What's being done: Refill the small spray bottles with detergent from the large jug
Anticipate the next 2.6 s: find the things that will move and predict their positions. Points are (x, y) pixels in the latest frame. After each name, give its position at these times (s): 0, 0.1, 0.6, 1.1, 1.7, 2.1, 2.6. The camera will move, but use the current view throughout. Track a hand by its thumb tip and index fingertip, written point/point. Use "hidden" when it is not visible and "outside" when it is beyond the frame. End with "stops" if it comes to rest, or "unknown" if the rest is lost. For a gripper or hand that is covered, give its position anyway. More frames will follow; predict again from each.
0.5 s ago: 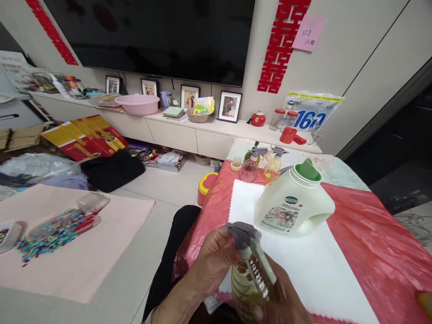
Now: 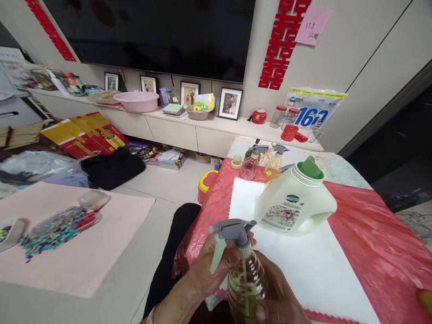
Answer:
clear yellow spray bottle: (246, 284) (247, 287) (247, 286) (249, 276) (255, 261) stops
grey and green trigger spray head: (234, 232) (237, 229) (239, 233) (245, 225) (243, 218) (236, 223) (234, 224)
left hand: (241, 251)/(248, 236) (237, 249)/(248, 236) (241, 263)/(253, 243) (246, 242)/(252, 237) (246, 240)/(238, 229) (251, 242)/(244, 228) (252, 243)/(240, 231)
right hand: (264, 322)/(237, 252) outside/(240, 251) (266, 318)/(244, 255) (258, 306)/(240, 244) (242, 271)/(252, 235) (240, 277)/(247, 236) (241, 272)/(250, 236)

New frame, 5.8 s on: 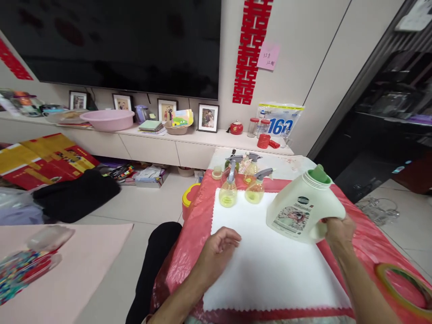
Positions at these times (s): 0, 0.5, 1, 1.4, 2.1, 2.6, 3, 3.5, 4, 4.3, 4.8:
left hand: (239, 247)/(239, 244) (222, 228)/(225, 234) (223, 230)/(225, 244) (224, 227)/(221, 252) (229, 224)/(228, 249) (231, 226)/(228, 250) (231, 226)/(229, 250) (233, 226)/(230, 250) (234, 226)/(230, 249) (234, 227)/(232, 251) (231, 201)/(219, 192)
right hand: (328, 204)/(326, 209) (340, 238)/(353, 235) (263, 233)/(257, 248) (266, 234)/(265, 252) (260, 231)/(265, 251) (261, 230)/(264, 251) (260, 230)/(264, 251) (260, 230)/(264, 251) (259, 230)/(264, 251) (258, 230)/(264, 251) (260, 237)/(256, 237)

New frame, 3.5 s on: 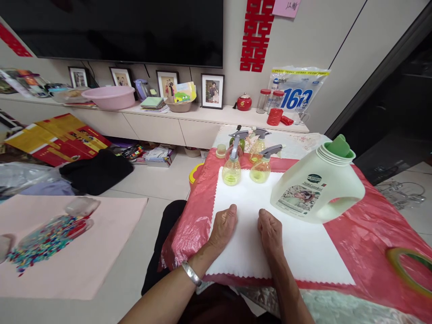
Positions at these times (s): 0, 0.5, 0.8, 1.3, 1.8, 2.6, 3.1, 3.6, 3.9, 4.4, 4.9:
clear yellow spray bottle: (232, 172) (232, 172) (232, 172) (231, 172) (233, 169) (241, 207) (239, 210) stops
grey and green trigger spray head: (236, 146) (236, 146) (236, 146) (235, 147) (236, 151) (248, 185) (246, 192) (247, 195) (247, 191) (243, 191) (241, 197)
left hand: (233, 204)/(230, 226) (234, 204)/(231, 225) (235, 205)/(232, 227) (233, 180)/(220, 171) (241, 173)/(234, 162) (252, 214)/(241, 193) (248, 209)/(245, 195) (249, 215)/(247, 196) (251, 213)/(243, 196) stops
right hand: (262, 209)/(265, 229) (261, 210)/(265, 229) (260, 209)/(265, 229) (262, 216)/(258, 216) (257, 210)/(254, 217) (256, 214)/(257, 208) (228, 197)/(235, 192) (226, 199)/(235, 205) (234, 197)/(243, 191) (238, 202)/(241, 191) (241, 203)/(243, 193)

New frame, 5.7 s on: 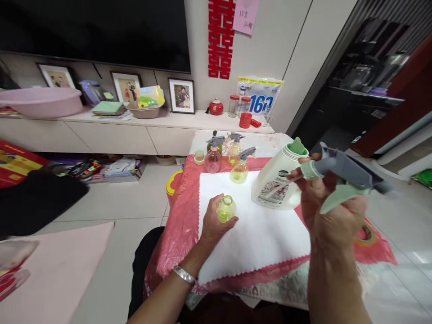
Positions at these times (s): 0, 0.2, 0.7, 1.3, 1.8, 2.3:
clear yellow spray bottle: (225, 209) (227, 209) (220, 193) stops
grey and green trigger spray head: (344, 173) (284, 199) (261, 229) stops
large pale green detergent jug: (278, 179) (278, 179) (278, 179) (282, 180) (277, 182) (270, 183)
left hand: (237, 217)/(222, 196) (237, 216)/(222, 197) (230, 202)/(214, 182) stops
right hand: (308, 177)/(315, 166) (285, 202)/(278, 190) (305, 204)/(305, 204) (303, 185)/(304, 180) (305, 182)/(306, 176) (297, 180)/(294, 176)

